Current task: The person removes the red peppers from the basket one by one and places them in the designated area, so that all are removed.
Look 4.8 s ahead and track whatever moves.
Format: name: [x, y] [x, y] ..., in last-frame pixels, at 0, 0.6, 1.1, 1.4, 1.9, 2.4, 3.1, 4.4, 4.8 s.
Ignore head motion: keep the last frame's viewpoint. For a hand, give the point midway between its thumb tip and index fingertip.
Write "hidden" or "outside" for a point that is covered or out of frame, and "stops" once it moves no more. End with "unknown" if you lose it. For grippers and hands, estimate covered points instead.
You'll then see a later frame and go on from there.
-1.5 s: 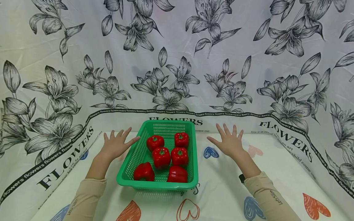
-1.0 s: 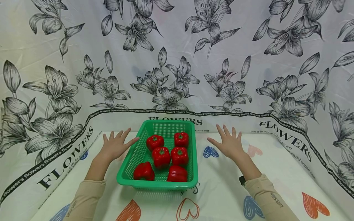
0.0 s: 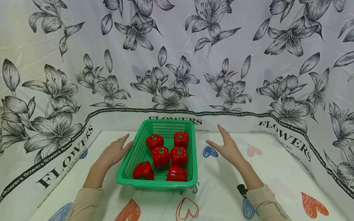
left hand: [126, 139] [127, 141] [127, 144] stops
right hand: [210, 133] [210, 134] [208, 134] [206, 134] [202, 135] [198, 136] [189, 137] [166, 143] [163, 147]

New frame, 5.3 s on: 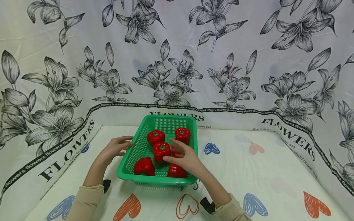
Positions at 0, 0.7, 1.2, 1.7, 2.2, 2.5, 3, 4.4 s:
red bell pepper: [177, 171] [177, 171] [177, 171] [175, 170] [175, 170] [174, 169] [174, 169] [167, 165]
right hand: [163, 149] [162, 159] [165, 164] [165, 169] [166, 169] [166, 169] [166, 171] [163, 161]

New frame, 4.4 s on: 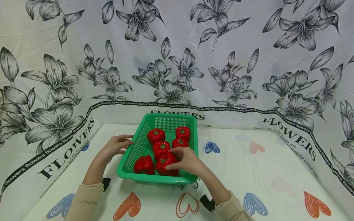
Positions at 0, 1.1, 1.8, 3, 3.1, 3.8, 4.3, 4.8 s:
red bell pepper: [168, 165] [172, 153] [182, 144] [201, 134] [202, 134] [209, 138] [212, 142] [213, 144]
right hand: [163, 160] [170, 148] [183, 139] [203, 132] [205, 131] [211, 135] [214, 138] [215, 140]

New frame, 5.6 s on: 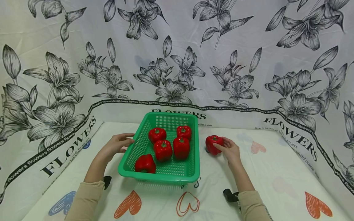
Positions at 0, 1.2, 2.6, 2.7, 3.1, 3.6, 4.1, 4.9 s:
right hand: [216, 141] [217, 145] [191, 136] [189, 137] [180, 141] [170, 142] [163, 143] [158, 145]

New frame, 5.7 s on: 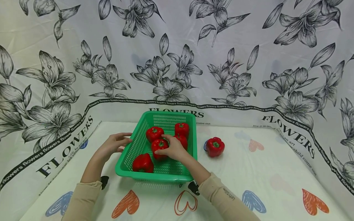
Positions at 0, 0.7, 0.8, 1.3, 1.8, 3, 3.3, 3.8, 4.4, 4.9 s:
red bell pepper: [160, 149] [160, 148] [160, 148] [159, 150] [158, 151] [159, 148] [159, 147] [161, 143] [173, 137] [189, 130]
right hand: [154, 143] [155, 145] [155, 146] [154, 148] [154, 149] [154, 146] [154, 144] [157, 141] [170, 134] [188, 128]

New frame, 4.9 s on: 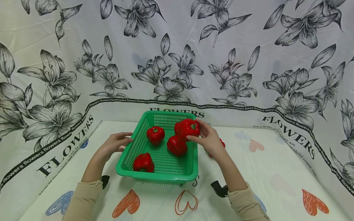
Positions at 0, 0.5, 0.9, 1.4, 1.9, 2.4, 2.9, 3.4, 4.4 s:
red bell pepper: [190, 130] [205, 128] [219, 129] [230, 131] [236, 136] [237, 142] [238, 146] [237, 146] [235, 145]
right hand: [189, 128] [207, 126] [221, 126] [233, 129] [238, 134] [239, 140] [239, 144] unknown

